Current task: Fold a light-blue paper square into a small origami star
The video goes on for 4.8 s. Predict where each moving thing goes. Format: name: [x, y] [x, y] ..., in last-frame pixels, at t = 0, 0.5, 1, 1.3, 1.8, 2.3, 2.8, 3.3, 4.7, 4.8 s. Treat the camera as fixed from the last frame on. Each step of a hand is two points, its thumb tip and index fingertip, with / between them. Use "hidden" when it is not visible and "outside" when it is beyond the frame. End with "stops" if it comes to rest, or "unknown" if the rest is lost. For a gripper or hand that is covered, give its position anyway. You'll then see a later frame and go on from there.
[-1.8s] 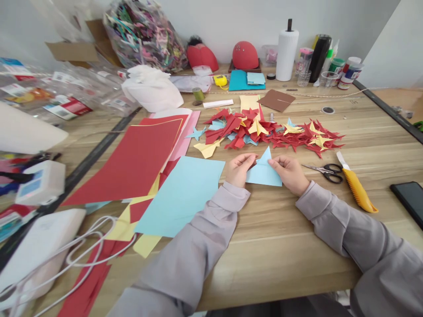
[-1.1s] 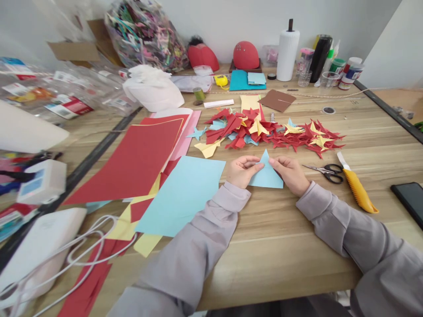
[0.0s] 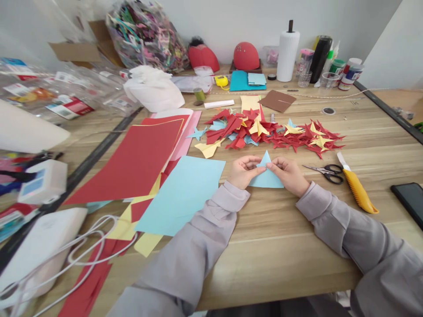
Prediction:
small folded light-blue paper: [267, 174] [266, 176] [266, 174] [266, 175] [265, 174] [270, 180] [271, 167] [272, 167] [272, 162] [276, 163]

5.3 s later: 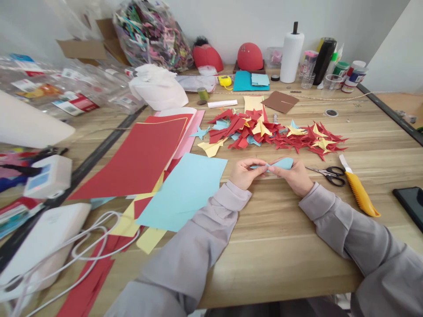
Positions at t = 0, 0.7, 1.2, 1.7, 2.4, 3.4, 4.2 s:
small folded light-blue paper: [279, 164] [279, 165] [279, 165] [278, 166] [273, 165] [268, 174] [269, 173]
left hand: [271, 168]/[267, 166] [271, 167]/[268, 167] [270, 167]/[267, 168] [270, 167]/[267, 168] [272, 169]/[266, 162] [271, 168]/[264, 163] [264, 161]/[258, 156]
right hand: [268, 169]/[271, 169] [268, 171]/[270, 169] [268, 170]/[270, 170] [266, 173]/[268, 168] [269, 167]/[271, 165] [263, 176]/[269, 177] [263, 175]/[270, 177]

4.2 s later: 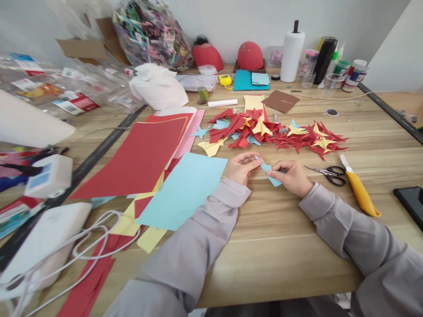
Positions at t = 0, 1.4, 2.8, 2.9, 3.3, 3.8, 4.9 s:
left hand: [264, 160]/[258, 155] [258, 155]/[256, 151] [266, 160]/[262, 161] [265, 159]/[261, 158] [259, 154]/[256, 153] [272, 172]/[266, 162] [270, 168]/[264, 158]

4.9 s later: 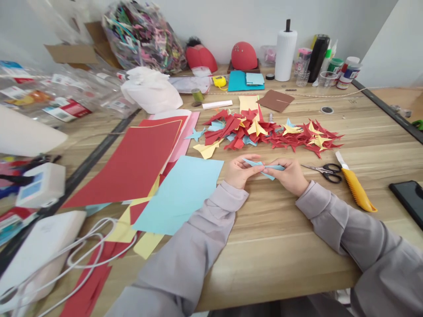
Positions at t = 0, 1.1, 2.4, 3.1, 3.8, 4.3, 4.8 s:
small folded light-blue paper: [266, 169] [263, 168] [262, 164] [262, 163] [264, 164] [272, 165] [275, 167]
left hand: [266, 167]/[260, 157] [263, 165]/[257, 159] [267, 166]/[258, 158] [271, 173]/[265, 160] [275, 176]/[266, 158] [262, 165]/[260, 149] [263, 169]/[272, 168]
right hand: [261, 171]/[265, 171] [263, 169]/[263, 169] [267, 163]/[265, 166] [269, 161]/[268, 163] [269, 160]/[269, 163] [273, 158]/[275, 163] [275, 153]/[277, 163]

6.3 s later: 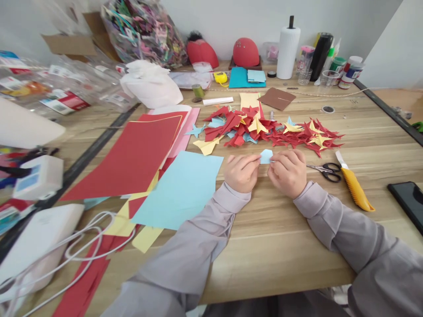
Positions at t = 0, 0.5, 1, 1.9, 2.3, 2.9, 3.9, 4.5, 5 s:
small folded light-blue paper: [266, 157] [262, 153] [267, 156] [268, 163] [266, 160] [265, 162] [264, 166] stops
left hand: [258, 163]/[262, 166] [255, 159]/[257, 162] [267, 161]/[260, 158] [272, 173]/[265, 164] [271, 170]/[263, 161] [269, 168]/[262, 161] [264, 163]/[256, 157] [264, 162]/[256, 156] [260, 157]/[255, 155]
right hand: [271, 165]/[270, 170] [276, 162]/[274, 166] [269, 158]/[273, 153] [268, 159]/[273, 164] [266, 161]/[273, 167] [266, 163]/[272, 167] [264, 166]/[273, 170] stops

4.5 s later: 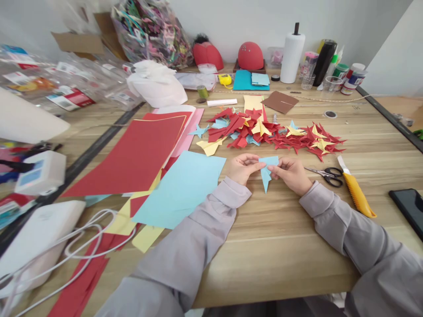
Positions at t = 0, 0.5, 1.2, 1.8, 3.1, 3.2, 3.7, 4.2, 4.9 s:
small folded light-blue paper: [267, 169] [267, 170] [269, 166] [268, 164] [270, 157] [273, 156] [275, 155] [275, 157] [272, 159]
right hand: [267, 168]/[276, 173] [267, 168]/[276, 174] [266, 169]/[271, 174] [264, 171]/[272, 176] [270, 163]/[274, 172] [272, 160]/[275, 170] [273, 160]/[273, 168] [273, 159]/[278, 153] [273, 167]/[277, 154]

